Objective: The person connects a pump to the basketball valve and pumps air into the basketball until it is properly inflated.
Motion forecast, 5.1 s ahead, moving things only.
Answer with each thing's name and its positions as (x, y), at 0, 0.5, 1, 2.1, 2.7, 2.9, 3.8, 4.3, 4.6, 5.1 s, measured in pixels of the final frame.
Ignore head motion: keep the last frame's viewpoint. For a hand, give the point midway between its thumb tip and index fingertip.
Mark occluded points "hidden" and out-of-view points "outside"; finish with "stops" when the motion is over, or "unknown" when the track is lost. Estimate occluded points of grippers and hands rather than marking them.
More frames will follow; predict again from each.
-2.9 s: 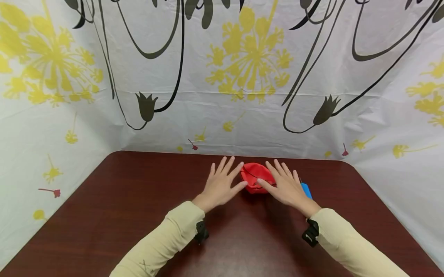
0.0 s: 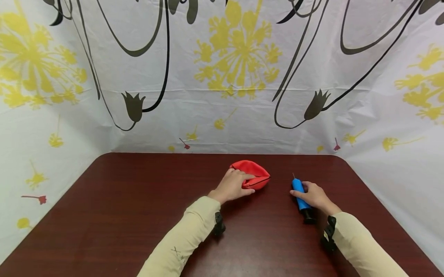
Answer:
red deflated basketball: (250, 175) (250, 175) (247, 176) (231, 177) (229, 176) (224, 176) (218, 171) (215, 168) (216, 167) (212, 169)
blue hand pump with black plunger: (301, 197) (301, 198) (301, 197) (287, 196) (281, 199) (278, 201) (259, 212) (253, 224) (250, 223) (251, 219)
left hand: (259, 185) (255, 186) (252, 185) (240, 188) (238, 187) (234, 188) (231, 188) (228, 184) (229, 183) (224, 184)
right hand: (302, 188) (301, 190) (301, 188) (284, 186) (275, 189) (271, 190) (250, 203) (243, 217) (239, 215) (240, 213)

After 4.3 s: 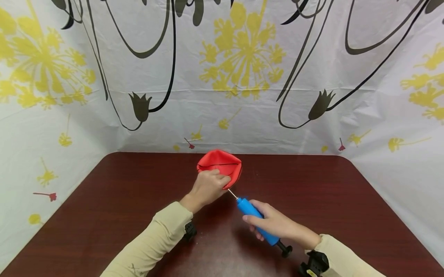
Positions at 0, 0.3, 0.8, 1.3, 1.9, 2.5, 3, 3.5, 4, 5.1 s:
red deflated basketball: (220, 167) (220, 166) (217, 168) (210, 173) (206, 171) (207, 174) (207, 174) (218, 177) (217, 177) (204, 167)
blue hand pump with black plunger: (258, 222) (255, 221) (255, 216) (250, 217) (247, 215) (243, 215) (244, 214) (252, 217) (251, 215) (240, 201)
left hand: (233, 183) (233, 182) (229, 183) (222, 190) (219, 191) (221, 193) (223, 194) (232, 196) (232, 190) (221, 181)
right hand: (248, 215) (244, 213) (244, 211) (238, 212) (234, 212) (231, 211) (231, 212) (239, 213) (239, 210) (250, 210)

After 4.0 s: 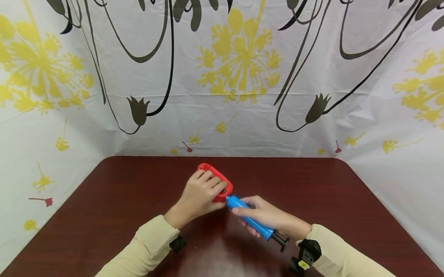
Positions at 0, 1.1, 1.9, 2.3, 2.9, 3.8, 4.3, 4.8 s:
red deflated basketball: (216, 180) (203, 170) (204, 172) (196, 165) (189, 175) (176, 184) (168, 184) (169, 185)
blue hand pump with black plunger: (250, 218) (239, 204) (234, 198) (230, 193) (228, 196) (219, 194) (213, 195) (212, 199)
left hand: (230, 193) (220, 184) (223, 181) (241, 188) (238, 195) (227, 199) (221, 204) (220, 208)
right hand: (238, 213) (248, 213) (249, 215) (240, 207) (238, 208) (246, 200) (243, 203) (248, 210)

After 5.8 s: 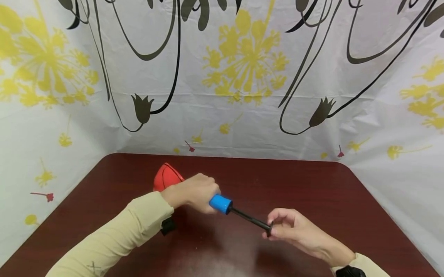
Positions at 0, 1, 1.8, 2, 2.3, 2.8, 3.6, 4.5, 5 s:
blue hand pump with black plunger: (211, 199) (205, 194) (213, 198) (203, 193) (203, 194) (204, 197) (207, 194) (202, 193) (207, 193)
left hand: (219, 207) (214, 202) (219, 205) (212, 202) (212, 203) (212, 205) (214, 201) (212, 200) (215, 200)
right hand: (276, 229) (266, 217) (251, 214) (269, 219) (253, 216) (255, 217) (260, 214) (260, 213) (242, 210)

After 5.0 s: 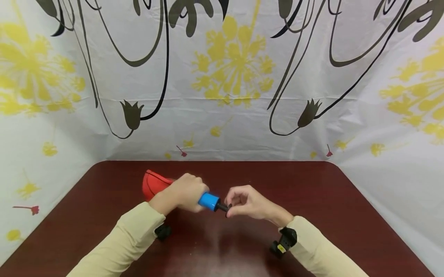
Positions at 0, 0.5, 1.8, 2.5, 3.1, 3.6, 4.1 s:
right hand: (234, 212) (262, 216) (237, 207) (233, 202) (243, 207) (250, 212) (229, 207)

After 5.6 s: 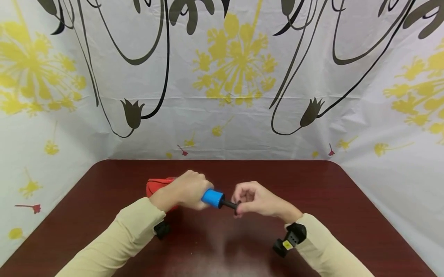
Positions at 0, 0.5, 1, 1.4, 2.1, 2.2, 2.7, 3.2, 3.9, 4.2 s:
right hand: (244, 208) (266, 213) (238, 211) (255, 212) (257, 212) (244, 208) (262, 213) (234, 205) (239, 206) (250, 213)

